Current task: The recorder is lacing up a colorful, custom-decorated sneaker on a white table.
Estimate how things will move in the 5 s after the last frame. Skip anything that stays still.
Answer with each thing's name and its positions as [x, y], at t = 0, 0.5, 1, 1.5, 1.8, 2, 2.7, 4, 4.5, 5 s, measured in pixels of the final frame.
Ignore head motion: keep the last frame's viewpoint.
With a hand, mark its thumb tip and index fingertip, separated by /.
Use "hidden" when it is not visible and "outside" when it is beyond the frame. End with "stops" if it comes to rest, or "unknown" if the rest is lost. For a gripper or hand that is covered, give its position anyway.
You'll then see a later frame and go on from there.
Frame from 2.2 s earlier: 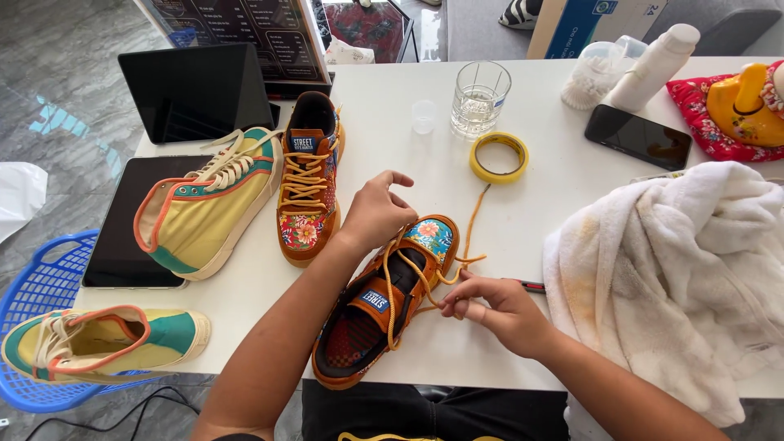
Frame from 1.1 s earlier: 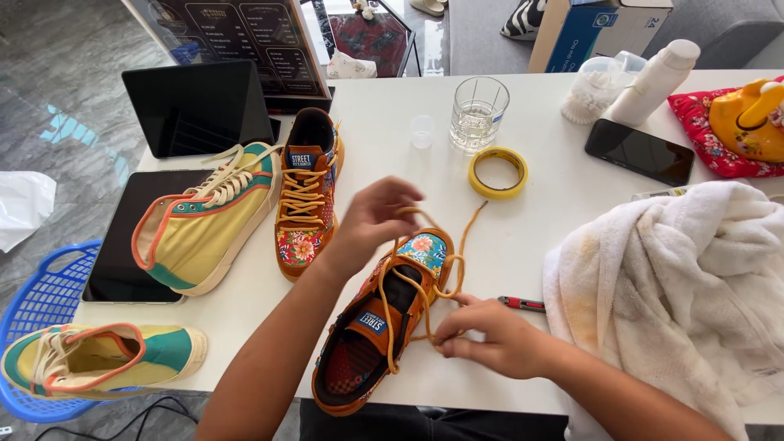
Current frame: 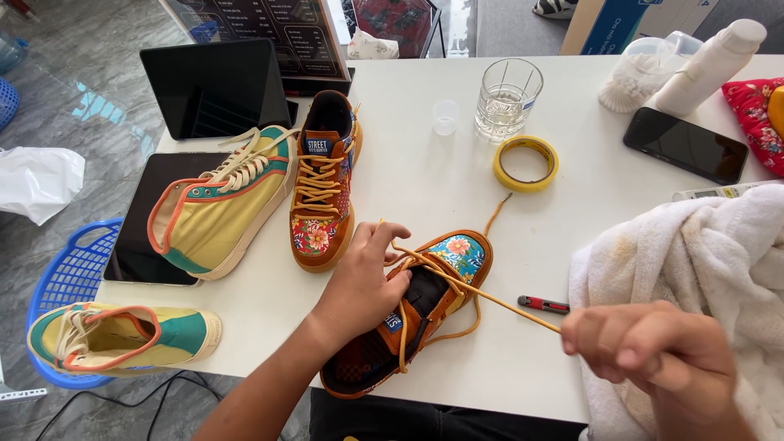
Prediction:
orange sneaker with blue floral toe: [408, 312] [405, 308] [411, 311] [406, 329] [408, 325] stops
yellow-orange shoelace: [459, 284] [471, 289] [480, 292] [428, 278] [431, 281] [438, 296] [432, 324] [427, 319] [420, 312] [411, 290]
left hand: [409, 276]/[409, 236] [398, 268]/[396, 234] [405, 266]/[408, 240] [404, 236]/[423, 217] [407, 249]/[426, 220] [403, 263]/[425, 215] [407, 264]/[418, 231] [395, 249]/[408, 225] [369, 311]/[376, 297] [356, 270]/[357, 269]

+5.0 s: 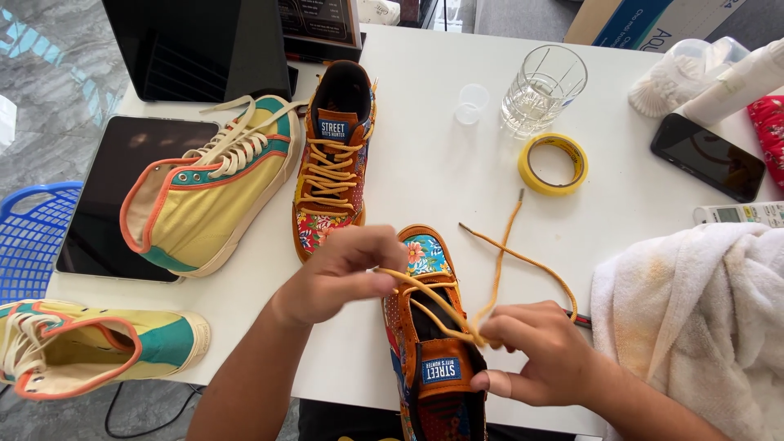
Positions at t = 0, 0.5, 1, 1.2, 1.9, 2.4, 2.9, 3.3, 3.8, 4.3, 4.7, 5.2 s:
yellow-orange shoelace: [447, 312] [424, 315] [397, 316] [384, 396] [425, 303] [452, 304] [459, 293] [456, 295] [454, 289] [455, 289] [457, 290] [470, 289]
left hand: [391, 291]/[389, 288] [305, 308]/[316, 293] unknown
right hand: [472, 390]/[492, 347] [473, 341]/[478, 334] [483, 305]/[501, 310] [482, 318]/[482, 284] [457, 276]/[462, 282] [473, 335]/[490, 335] [467, 278]/[456, 280] [466, 287]/[458, 277] [463, 289]/[455, 280] [463, 287]/[460, 281] [466, 291]/[458, 282] [468, 289]/[462, 287]

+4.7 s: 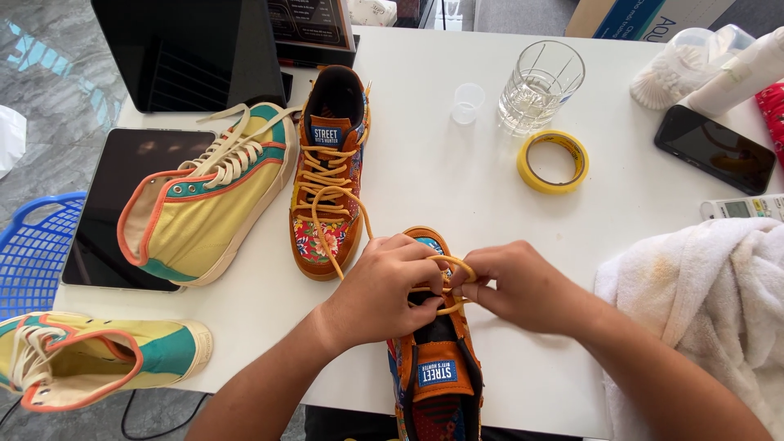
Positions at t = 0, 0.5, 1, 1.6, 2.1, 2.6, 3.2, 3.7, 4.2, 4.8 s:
left hand: [439, 302]/[441, 294] [452, 299]/[439, 293] [450, 293]/[441, 292] [443, 297]/[436, 297] [448, 302]/[440, 295] [447, 300]/[434, 298] [443, 299]/[438, 298] [441, 298]/[436, 294] [439, 307]/[432, 302] [430, 292]/[428, 282]
right hand: [460, 292]/[452, 284] [462, 291]/[457, 289] [463, 294]/[466, 292] [460, 293]/[459, 287] [460, 290]/[466, 283] [459, 296]/[469, 290] [463, 291]/[459, 283] [460, 294]/[455, 287] [461, 291]/[451, 286] [455, 296]/[452, 272]

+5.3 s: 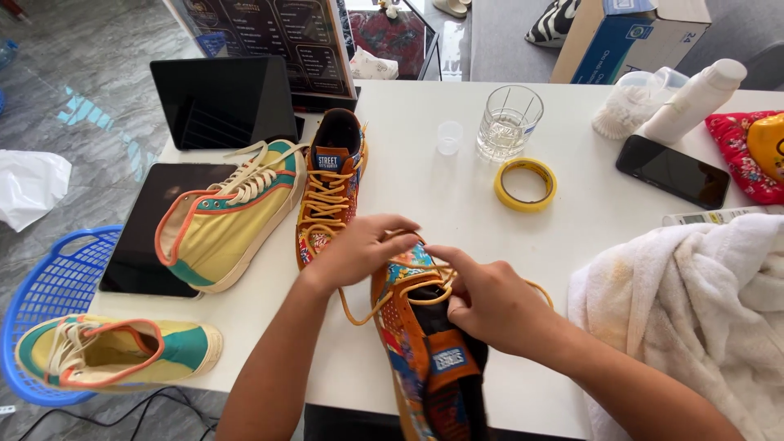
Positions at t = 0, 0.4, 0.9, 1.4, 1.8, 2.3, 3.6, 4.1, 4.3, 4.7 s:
orange sneaker with blue floral toe: [426, 337] [435, 293] [428, 274] [428, 291] [427, 296] [431, 301] [402, 329] [400, 329] [401, 328] [407, 343]
yellow-orange shoelace: [423, 284] [432, 260] [460, 248] [457, 256] [456, 269] [459, 269] [364, 352] [368, 348] [364, 348] [367, 364]
left hand: [415, 250]/[418, 230] [372, 267]/[384, 195] [414, 348]/[360, 264] [393, 404]/[406, 284] [395, 413]/[410, 277] [397, 425]/[398, 279] [356, 354]/[358, 346] [365, 351]/[367, 345] [364, 355]/[361, 340] [373, 369]/[362, 341]
right hand: [455, 296]/[427, 243] [465, 263]/[477, 220] [459, 284]/[462, 267] [450, 285]/[445, 266] [450, 294]/[439, 280] [452, 294]/[436, 284] [381, 357]/[382, 347] [381, 358]/[380, 348] [378, 358]/[378, 346] [384, 371]/[376, 356]

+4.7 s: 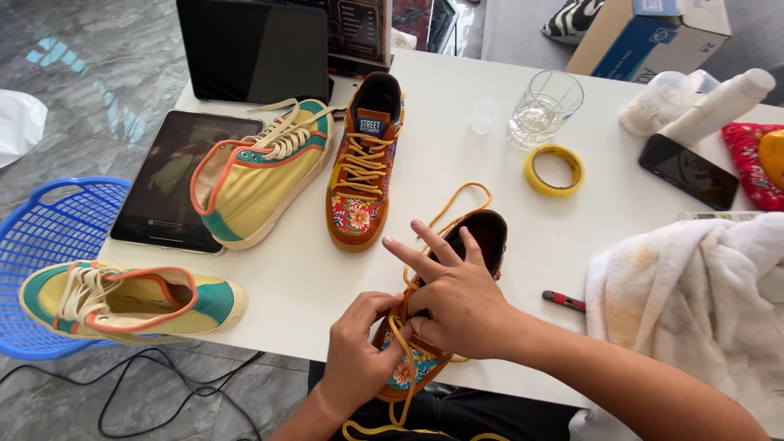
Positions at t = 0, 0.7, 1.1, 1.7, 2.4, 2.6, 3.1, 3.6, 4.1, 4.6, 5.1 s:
yellow-orange shoelace: [401, 321] [401, 330] [405, 337] [402, 344] [405, 340] [406, 342] [409, 340] [412, 342] [417, 328] [421, 332] [440, 315]
left hand: [406, 327]/[397, 299] [405, 327]/[405, 319] [422, 320]/[404, 302] [416, 326]/[408, 306] [418, 331]/[412, 312] [418, 331]/[413, 311] [419, 329]/[414, 306] [415, 342]/[422, 319] [411, 350]/[415, 327] [432, 367]/[417, 330] [411, 367]/[407, 334]
right hand: [418, 329]/[407, 315] [419, 334]/[422, 321] [428, 339]/[425, 332] [423, 334]/[433, 331] [427, 336]/[432, 334] [430, 332]/[430, 329] [431, 335]/[438, 332] [432, 338]/[431, 331] [426, 331]/[437, 330] [440, 331]/[442, 322] [523, 266]/[526, 265]

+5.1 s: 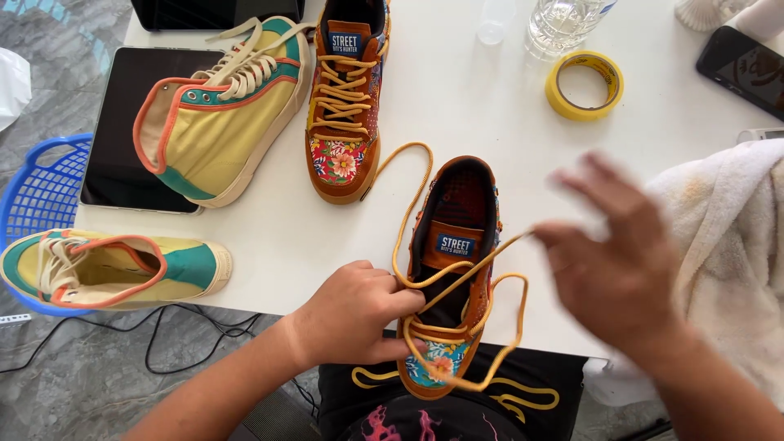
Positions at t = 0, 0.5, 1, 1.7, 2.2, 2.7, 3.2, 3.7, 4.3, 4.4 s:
orange sneaker with blue floral toe: [450, 272] [442, 271] [443, 285] [447, 284] [449, 284] [452, 288] [462, 285] [456, 282] [479, 275] [478, 268]
yellow-orange shoelace: [443, 294] [452, 287] [443, 315] [455, 302] [448, 309] [440, 317] [455, 317] [436, 306] [486, 349] [478, 330]
left hand: [414, 348]/[409, 313] [419, 345]/[402, 313] [425, 353]/[410, 319] [423, 354]/[414, 319] [426, 353]/[423, 310] [459, 364]/[424, 300] [467, 393]/[427, 313] [429, 375]/[423, 303] [497, 376]/[481, 316] [498, 382]/[502, 337]
right hand: [543, 234]/[547, 233] [675, 203]/[689, 193] [464, 329]/[478, 305] [598, 238]/[627, 241] [489, 324]/[487, 272] [463, 324]/[475, 319] [531, 298]/[532, 280] [512, 383]/[506, 352] outside/[624, 399] outside/[606, 388]

